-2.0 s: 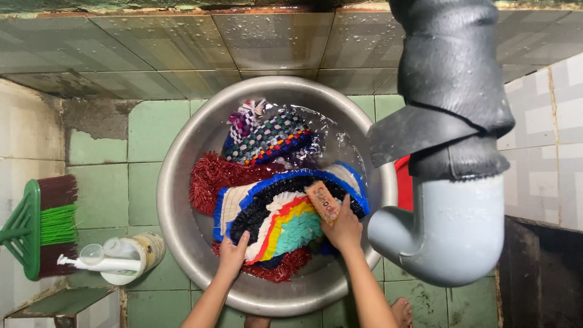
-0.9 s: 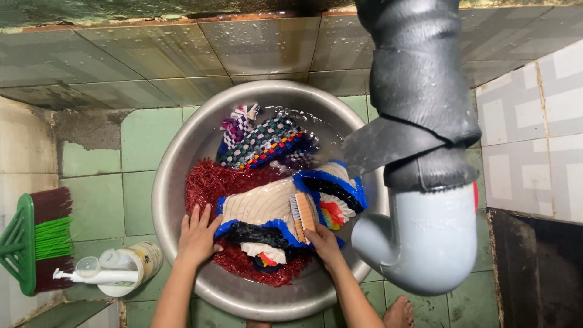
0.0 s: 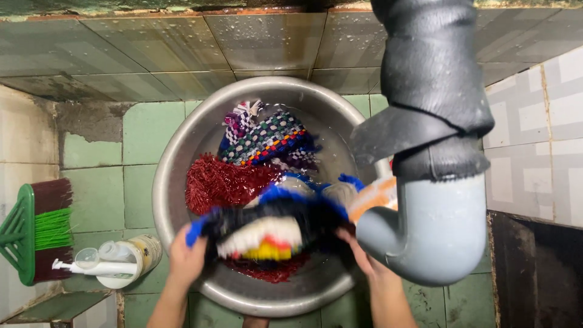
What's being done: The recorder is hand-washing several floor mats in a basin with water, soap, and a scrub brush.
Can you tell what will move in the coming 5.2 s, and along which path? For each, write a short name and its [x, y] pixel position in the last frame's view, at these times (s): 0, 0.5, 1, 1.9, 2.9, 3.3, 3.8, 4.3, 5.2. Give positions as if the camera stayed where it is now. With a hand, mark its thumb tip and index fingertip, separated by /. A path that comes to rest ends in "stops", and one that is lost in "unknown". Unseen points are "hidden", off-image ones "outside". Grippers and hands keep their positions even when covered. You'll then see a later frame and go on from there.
rainbow ruffled mat with blue border: [271, 228] [266, 185] [265, 175] [248, 185] [250, 166] [244, 166] [249, 166] stops
orange scrub brush: [373, 198] [343, 165] [338, 163] stops
small blue cloth: hidden [332, 232] [332, 232] [332, 232] [332, 232] [332, 228] [331, 224] [319, 186] [288, 232]
left hand: [204, 238]/[204, 229] [238, 226]/[236, 195] [289, 248]/[311, 221] [270, 222]/[270, 212] [272, 256]/[280, 227] [252, 242]/[258, 217] [251, 239]/[259, 213] [272, 221]/[270, 207] [280, 206]/[291, 220]
right hand: [365, 221]/[365, 210] [343, 193]/[364, 176] [361, 206]/[366, 197] [368, 199]/[371, 186] [364, 207]/[370, 187] [327, 228]/[336, 215] [334, 221]/[333, 215] [338, 227]/[338, 220] [257, 259]/[269, 252]

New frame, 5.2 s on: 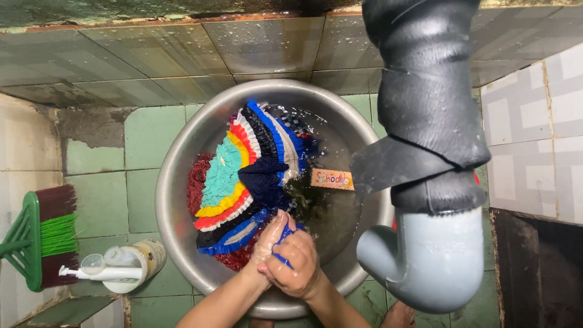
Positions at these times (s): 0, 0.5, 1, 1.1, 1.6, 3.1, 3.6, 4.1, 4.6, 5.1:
small blue cloth: [284, 246] [300, 224] [305, 190] [305, 191] [308, 192] [277, 249] [305, 203] [324, 198] [278, 245] [286, 231]
left hand: [280, 214]/[290, 226] [275, 216]/[279, 214] [278, 220]/[276, 207] [275, 221]/[273, 209] [277, 229]/[277, 218] [283, 217]/[293, 228] [249, 196]/[254, 196] [276, 212]/[280, 212] [253, 211]/[277, 199] [256, 223]/[290, 211]
right hand: [257, 269]/[268, 261] [328, 219]/[322, 212] [307, 254]/[304, 235] [307, 250]/[309, 237] [314, 239]/[324, 221] [260, 262]/[271, 253] [336, 203]/[339, 201] [326, 212]/[323, 213] [309, 241]/[310, 230] [283, 224]/[290, 204]

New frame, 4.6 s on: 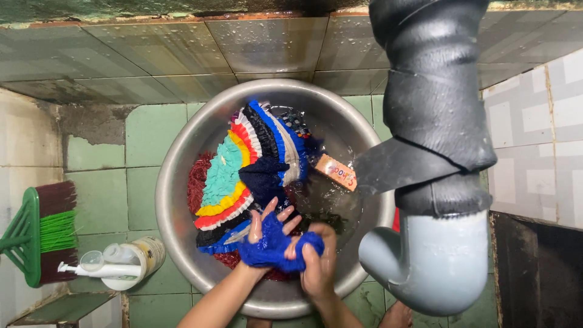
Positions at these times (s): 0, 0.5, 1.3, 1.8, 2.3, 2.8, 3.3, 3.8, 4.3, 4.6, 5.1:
small blue cloth: [278, 248] [286, 234] [271, 240] [289, 215] [311, 190] [306, 191] [313, 201] [271, 257] [270, 264] [280, 271] [305, 217]
left hand: [253, 212]/[277, 200] [256, 224]/[290, 213] [262, 221]/[265, 235] [257, 228]/[265, 211] [252, 215]/[255, 208] [255, 218]/[260, 216] [255, 219]/[261, 220] [244, 212]/[260, 204] [263, 245]/[279, 225] [280, 231]/[290, 239] [240, 202]/[250, 202]
right hand: [309, 244]/[310, 233] [283, 227]/[290, 207] [242, 270]/[252, 263] [323, 217]/[325, 207] [336, 200]/[342, 187] [308, 204]/[313, 190] [316, 216]/[322, 208] [274, 271]/[284, 250] [257, 288]/[257, 275] [261, 279]/[271, 274] [363, 205]/[361, 205]

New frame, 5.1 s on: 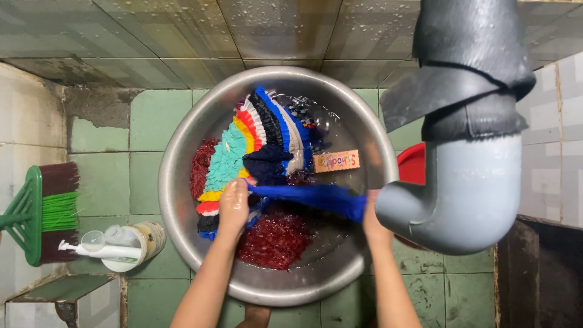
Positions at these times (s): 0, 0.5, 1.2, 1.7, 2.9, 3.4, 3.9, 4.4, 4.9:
small blue cloth: [312, 198] [309, 190] [292, 224] [309, 193] [330, 188] [320, 186] [320, 190] [314, 195] [307, 208]
left hand: [245, 182]/[255, 183] [257, 195]/[261, 189] [288, 240]/[291, 217] [296, 218]/[298, 211] [266, 229]/[263, 221] [262, 253]/[259, 246] [277, 225]/[280, 222] [278, 206]/[286, 203] [275, 206]/[299, 190]
right hand: [370, 192]/[367, 193] [353, 196]/[362, 190] [320, 228]/[319, 215] [317, 211]/[316, 202] [343, 186]/[340, 185] [334, 192]/[335, 182] [326, 206]/[328, 200] [340, 191]/[329, 196] [309, 220]/[318, 214]

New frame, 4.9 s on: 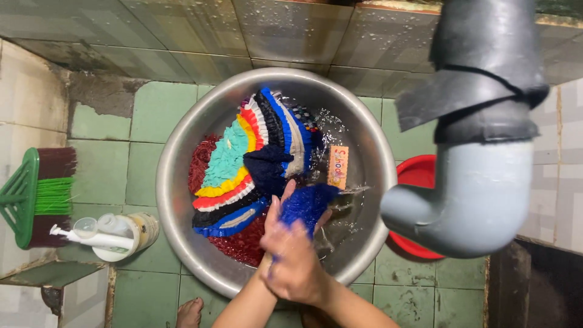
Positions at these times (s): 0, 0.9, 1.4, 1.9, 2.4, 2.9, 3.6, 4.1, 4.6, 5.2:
small blue cloth: [304, 208] [280, 232] [289, 225] [289, 249] [299, 219] [294, 189] [284, 245] [285, 228] [271, 237] [299, 204]
left hand: [272, 204]/[297, 191] [268, 218]/[288, 206] [268, 210]/[287, 208] [271, 213]/[302, 209] [266, 199]/[274, 204] [262, 210]/[264, 211] [237, 213]/[249, 204] [262, 228]/[277, 209] [263, 220]/[288, 216] [252, 206]/[257, 204]
right hand: [306, 220]/[315, 214] [265, 251]/[266, 221] [272, 239]/[276, 229] [277, 250]/[280, 246] [329, 212]/[334, 202] [326, 216]/[331, 205] [318, 246]/[311, 239] [270, 247]/[272, 230] [260, 264]/[255, 252] [346, 185]/[342, 185]

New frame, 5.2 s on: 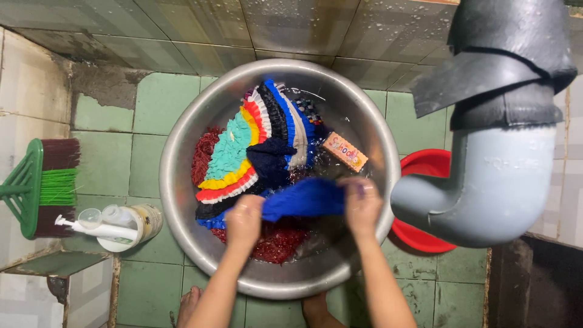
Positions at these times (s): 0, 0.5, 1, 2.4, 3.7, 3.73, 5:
small blue cloth: [303, 199] [312, 189] [281, 209] [298, 200] [341, 191] [340, 192] [288, 217]
left hand: [256, 200]/[261, 198] [289, 223]/[297, 224] [291, 222]/[305, 211] [286, 187]/[306, 195] [290, 205]/[288, 204] [292, 207]/[290, 205] [276, 205]/[291, 213]
right hand: [351, 181]/[347, 181] [321, 220]/[316, 210] [299, 214]/[305, 210] [280, 235]/[286, 217] [332, 223]/[325, 221] [333, 222]/[327, 219] [270, 248]/[279, 238]

